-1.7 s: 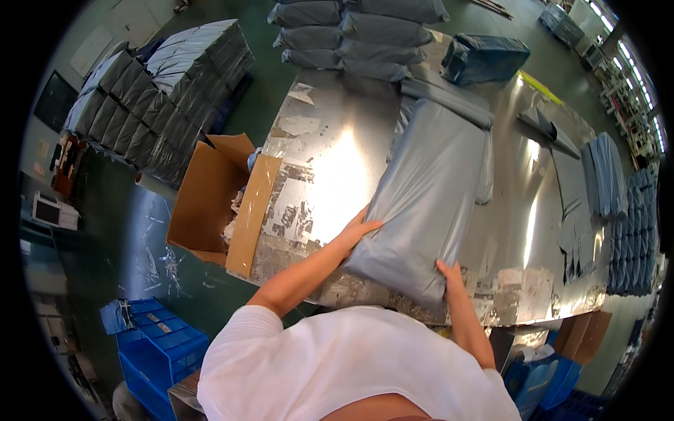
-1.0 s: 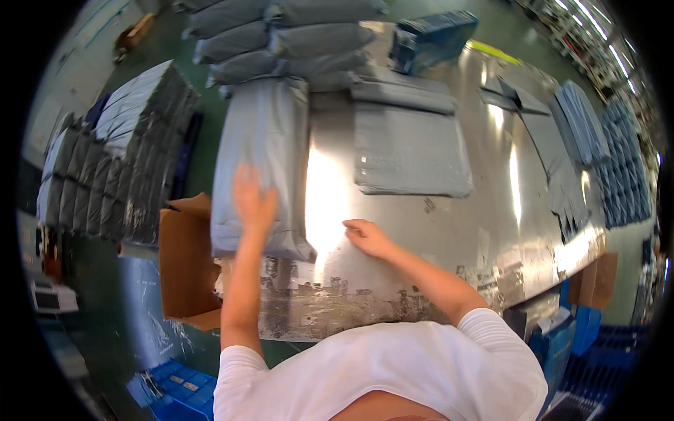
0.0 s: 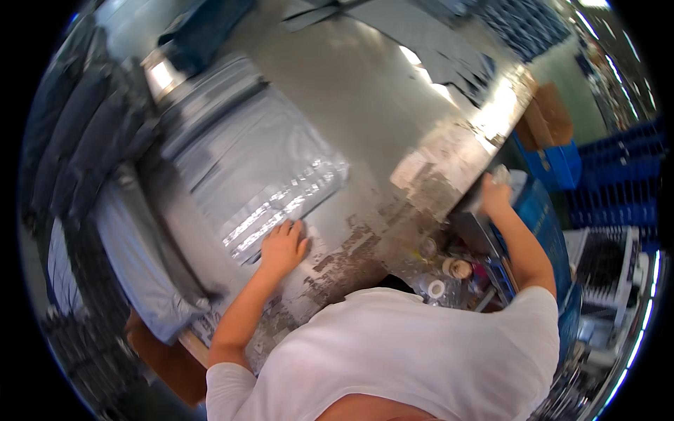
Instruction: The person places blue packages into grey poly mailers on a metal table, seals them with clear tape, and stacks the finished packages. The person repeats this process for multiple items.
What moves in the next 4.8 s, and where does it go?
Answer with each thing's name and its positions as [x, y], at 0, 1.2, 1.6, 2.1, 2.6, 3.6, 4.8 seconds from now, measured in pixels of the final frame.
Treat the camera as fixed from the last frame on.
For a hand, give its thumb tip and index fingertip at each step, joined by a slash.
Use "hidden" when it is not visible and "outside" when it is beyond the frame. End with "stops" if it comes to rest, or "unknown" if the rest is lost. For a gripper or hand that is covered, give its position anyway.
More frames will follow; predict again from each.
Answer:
blue Manhua tissue package: [546, 242] [292, 156] [263, 163] [249, 301] outside outside outside
grey poly mailer: [258, 174] hidden [198, 207] stops
right hand: [484, 203]/[491, 180] [341, 77]/[346, 71] [365, 205]/[358, 203] [360, 203]/[359, 205] [367, 218]/[362, 219] [353, 238]/[350, 240] [364, 236]/[362, 242]

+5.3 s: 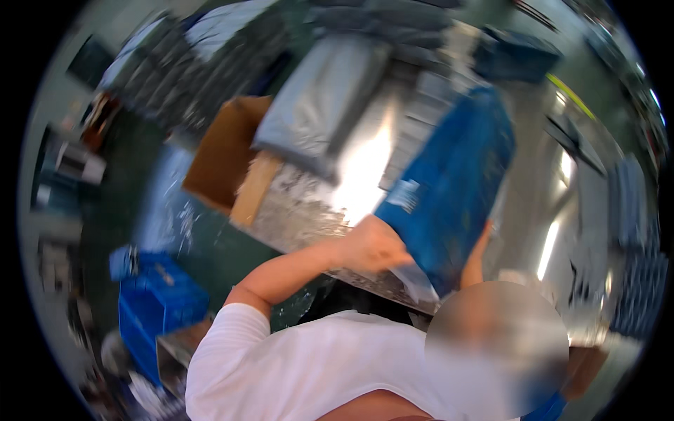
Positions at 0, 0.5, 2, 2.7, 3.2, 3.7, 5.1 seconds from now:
blue Manhua tissue package: [451, 192] [223, 190] [116, 261] hidden hidden hidden hidden
blue Manhua tissue package: [498, 420] [498, 420] [498, 420] [498, 420] [498, 420] outside [531, 221]
left hand: [409, 263]/[385, 259] [220, 337]/[208, 339] [133, 269]/[137, 271] [242, 302]/[252, 302] [307, 289]/[314, 288] [393, 287]/[408, 280] [445, 245]/[453, 235]
right hand: [493, 219]/[469, 205] [319, 186]/[292, 174] [122, 248]/[118, 244] [214, 301]/[221, 303] [344, 341]/[343, 347] [512, 355]/[529, 352] [560, 270]/[552, 273]

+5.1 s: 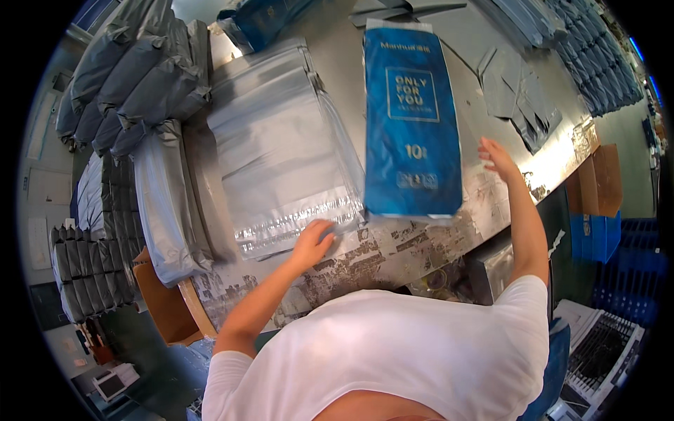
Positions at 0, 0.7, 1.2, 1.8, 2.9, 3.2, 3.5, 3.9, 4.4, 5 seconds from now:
blue Manhua tissue package: [411, 121] [405, 118] [418, 108] [376, 107] [301, 278] [301, 278] [301, 278] [301, 278] [301, 278] hidden
grey poly mailer: [284, 168] [284, 168] [284, 168] [284, 168] [251, 154] [266, 133] [268, 131] [269, 153] [298, 244] [290, 209]
left hand: [332, 239]/[332, 222] [362, 184]/[363, 188] [356, 142]/[361, 152] [293, 78]/[299, 91] [239, 258]/[235, 250] [243, 209]/[244, 205] [240, 202]/[240, 203] [241, 211]/[245, 212] [286, 329]/[284, 324] [284, 304]/[280, 304]
right hand: [483, 139]/[481, 145] [428, 204]/[426, 208] [478, 174]/[473, 179] [447, 163]/[444, 172] [357, 225]/[356, 223] [327, 178]/[333, 174] [331, 164]/[338, 160] [340, 192]/[341, 186] [375, 324]/[380, 317] [380, 296]/[392, 299]

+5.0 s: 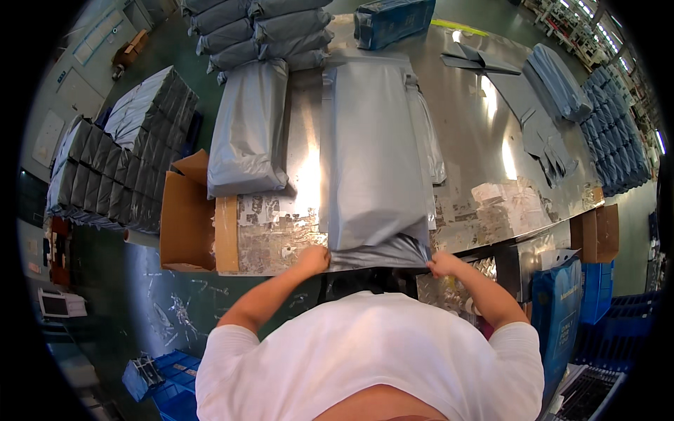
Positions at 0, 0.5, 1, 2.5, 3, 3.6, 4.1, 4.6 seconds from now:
grey poly mailer: [377, 163] [373, 158] [374, 166] [369, 142] [342, 119] [237, 113] [241, 105] [241, 105]
grey poly mailer: [418, 140] [418, 140] [418, 140] [418, 140] [418, 140] [418, 140] [373, 157] [367, 156]
left hand: [330, 255]/[323, 257] [327, 256]/[324, 266] [329, 268]/[333, 270] [326, 187]/[323, 187] [298, 150]/[292, 126] [202, 148]/[203, 142] [382, 167]/[383, 158] [365, 78]/[363, 77]
right hand: [426, 267]/[435, 274] [368, 223]/[373, 212] [339, 259]/[340, 258] [413, 188]/[414, 183] [387, 147]/[387, 140] [263, 132]/[273, 124] [407, 224]/[407, 214] [418, 201]/[425, 187]

